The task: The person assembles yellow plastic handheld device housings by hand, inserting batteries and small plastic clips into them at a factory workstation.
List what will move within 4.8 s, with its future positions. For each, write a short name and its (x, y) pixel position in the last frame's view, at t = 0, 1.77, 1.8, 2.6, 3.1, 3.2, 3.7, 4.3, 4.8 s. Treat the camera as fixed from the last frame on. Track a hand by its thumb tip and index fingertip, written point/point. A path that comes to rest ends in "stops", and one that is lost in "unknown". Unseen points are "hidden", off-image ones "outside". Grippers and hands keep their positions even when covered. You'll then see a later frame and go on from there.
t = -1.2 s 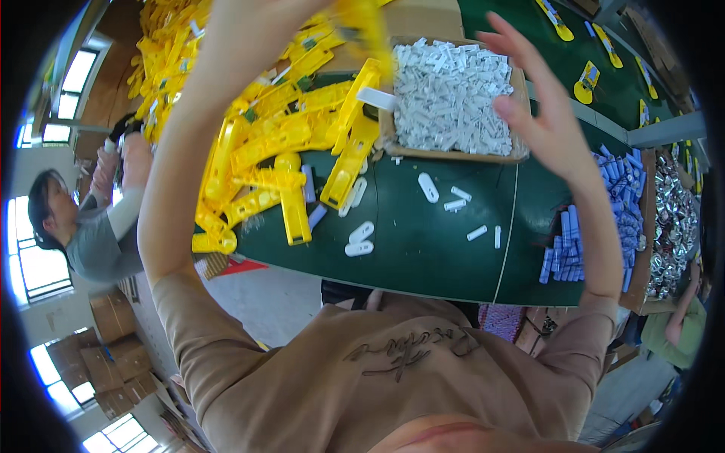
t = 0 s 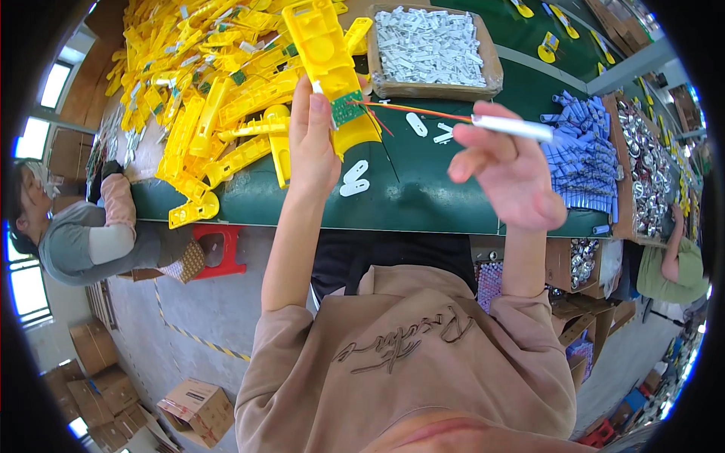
yellow housing with wired circuit board: (326, 66) (448, 135) (446, 137) (448, 178) (440, 162) (438, 161) (444, 158) (440, 154) (430, 135)
left hand: (313, 91)/(331, 66) (445, 161)/(439, 128) (442, 162)/(435, 129) (428, 182)/(438, 173) (420, 169)/(425, 157) (417, 166)/(424, 155) (429, 180)/(428, 145) (424, 171)/(413, 131) (420, 161)/(417, 127)
right hand: (517, 167)/(475, 109) (500, 123)/(493, 112) (497, 123)/(492, 115) (479, 147)/(467, 129) (457, 161)/(448, 142) (455, 158)/(450, 135) (452, 149)/(455, 119) (441, 143)/(425, 146) (441, 152)/(439, 152)

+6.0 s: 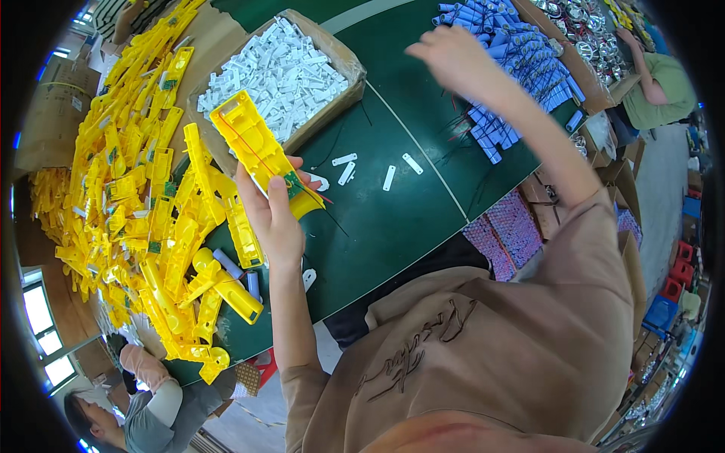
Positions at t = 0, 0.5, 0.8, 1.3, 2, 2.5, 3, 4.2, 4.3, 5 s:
yellow housing with wired circuit board: (263, 153) (273, 158) (276, 154) (281, 153) (293, 151) (289, 157) (278, 164) (303, 162) (306, 161) (322, 163)
blue cylindrical battery: hidden (402, 76) (407, 81) (378, 90) (288, 145) (280, 150) (268, 152) (316, 171) (318, 167) (320, 154)
small white plastic clip: hidden hidden hidden hidden hidden hidden hidden (286, 126) (281, 122) (300, 110)
left hand: (272, 175)/(260, 148) (278, 182)/(265, 156) (280, 180)/(266, 153) (287, 179)/(265, 149) (304, 175)/(277, 146) (297, 176)/(281, 149) (285, 181)/(275, 160) (316, 197)/(282, 167) (318, 196)/(288, 163) (326, 191)/(308, 156)
right hand: (428, 68)/(414, 60) (401, 79)/(394, 68) (414, 80)/(408, 73) (376, 95)/(362, 75) (280, 141)/(277, 126) (275, 144)/(265, 126) (407, 50)/(387, 33) (301, 122)/(293, 106) (296, 122)/(289, 104) (315, 119)/(284, 95)

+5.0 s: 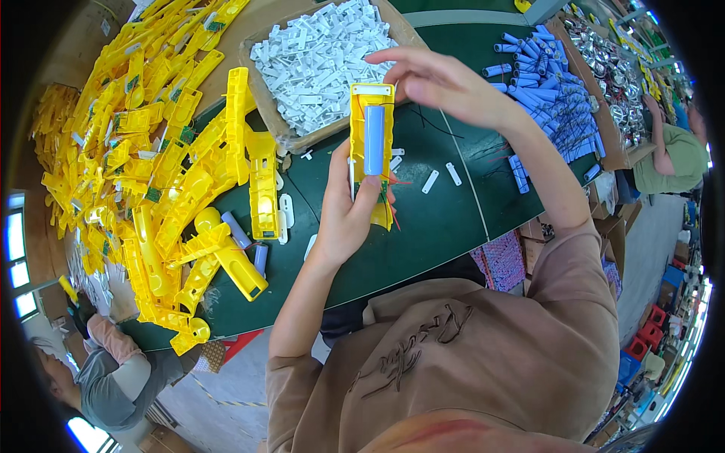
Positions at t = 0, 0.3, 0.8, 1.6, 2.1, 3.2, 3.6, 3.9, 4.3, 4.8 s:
yellow housing with wired circuit board: (368, 149) (369, 151) (365, 144) (457, 3) outside stops
blue cylindrical battery: (374, 139) (376, 142) (371, 129) outside outside outside hidden hidden hidden hidden
yellow housing with wired circuit board: hidden hidden hidden (176, 110) (116, 74) (284, 133) (371, 167) (380, 178) (399, 213) (376, 207)
left hand: (377, 178)/(365, 138) (376, 180)/(362, 139) (375, 167)/(362, 130) (188, 112)/(174, 97) (110, 61)/(78, 64) (291, 173)/(282, 123) (360, 206)/(364, 169) (367, 215)/(363, 178) (376, 220)/(399, 206) (348, 219)/(360, 200)
right hand: (398, 104)/(368, 70) (371, 130)/(353, 86) (366, 128)/(348, 70) outside (353, 41)/outside (527, 128)/(456, 107) (434, 177)/(443, 205) (428, 146)/(433, 181) (425, 163)/(401, 149) (393, 209)/(369, 190)

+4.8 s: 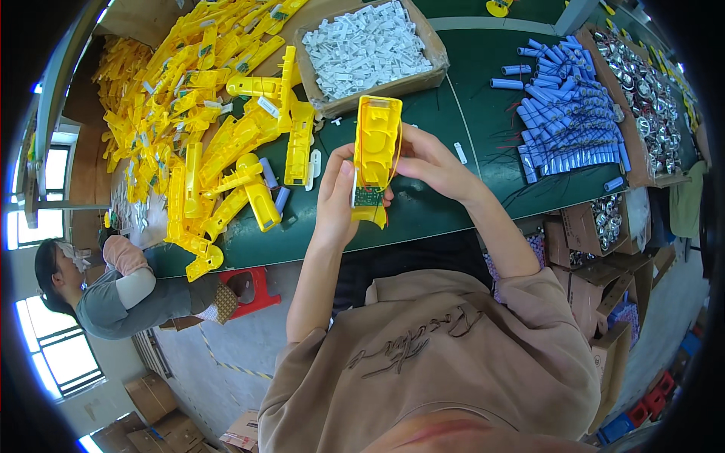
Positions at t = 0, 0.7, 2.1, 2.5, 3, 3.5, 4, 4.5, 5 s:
yellow housing with wired circuit board: (375, 156) (352, 148) (357, 99) (364, 106) (357, 109) (353, 111) (341, 104) (329, 98) (334, 97)
blue cylindrical battery: (506, 84) (506, 84) (500, 86) (418, 93) (361, 112) (412, 73) (440, 91) (468, 110) (468, 110)
left hand: (349, 160)/(366, 153) (349, 169)/(343, 138) (364, 126)/(355, 94) (368, 133)/(361, 100) (369, 131)/(361, 101) (358, 127)/(354, 102) (335, 119)/(338, 97) (328, 116)/(327, 93) (344, 119)/(339, 96)
right hand: (387, 157)/(372, 142) (376, 146)/(370, 155) (503, 88)/(503, 78) (409, 81)/(411, 66) (358, 87)/(360, 82) (407, 70)/(415, 52) (418, 122)/(422, 97) (353, 133)/(357, 130) (358, 136)/(362, 132)

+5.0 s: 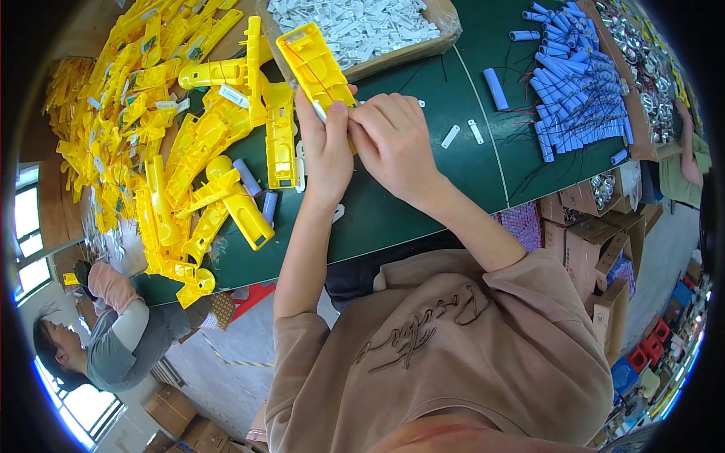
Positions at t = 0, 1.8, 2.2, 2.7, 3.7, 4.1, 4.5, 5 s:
yellow housing with wired circuit board: (318, 77) (341, 86) (307, 92) (323, 88) (361, 91) (379, 100) (387, 92) outside
blue cylindrical battery: (495, 88) (346, 77) (296, 80) (316, 78) (368, 94) (382, 94) (387, 78) outside
small white plastic clip: hidden hidden hidden hidden (350, 43) (365, 43) (368, 34) hidden
left hand: (334, 104)/(324, 75) (363, 116)/(340, 73) (319, 108)/(305, 80) (332, 108)/(317, 79) (368, 127)/(348, 82) (380, 132)/(367, 84) (376, 132)/(347, 75) (206, 95)/(204, 63)
right hand: (356, 123)/(362, 119) (344, 68)/(336, 41) (382, 15)/(385, 10) (374, 6)/(376, 2) (369, 43)/(374, 37) (377, 50)/(366, 28) (388, 76)/(386, 16) outside

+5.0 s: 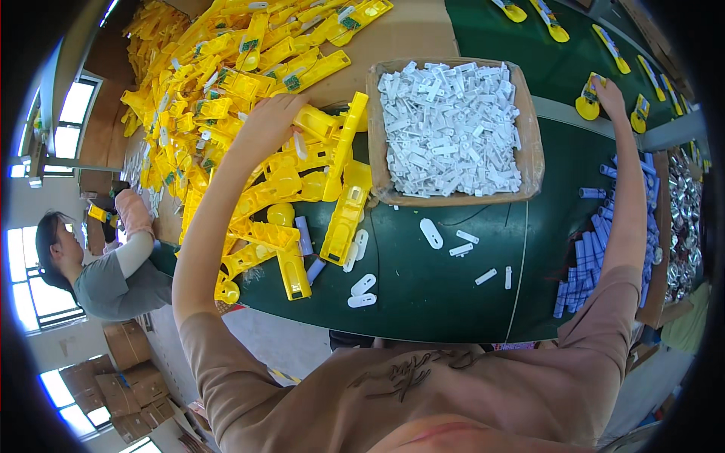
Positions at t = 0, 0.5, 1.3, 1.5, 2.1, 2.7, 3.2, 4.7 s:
yellow housing with wired circuit board: (312, 120) (276, 79) (362, 294) (373, 267) (340, 265) (353, 263) (405, 233) (445, 237)
left hand: (291, 131)/(300, 98) (278, 88)/(277, 53) (323, 332)/(394, 221) (330, 332)/(415, 246) (322, 294)/(362, 245) (349, 292)/(364, 251) (385, 254)/(412, 228) (420, 262)/(432, 217)
right hand: (590, 71)/(598, 74) (456, 109)/(442, 51) (474, 301)/(461, 269) (410, 295)/(400, 268) (435, 264)/(414, 244) (475, 216)/(480, 192) (508, 263)/(520, 184) (458, 260)/(461, 248)

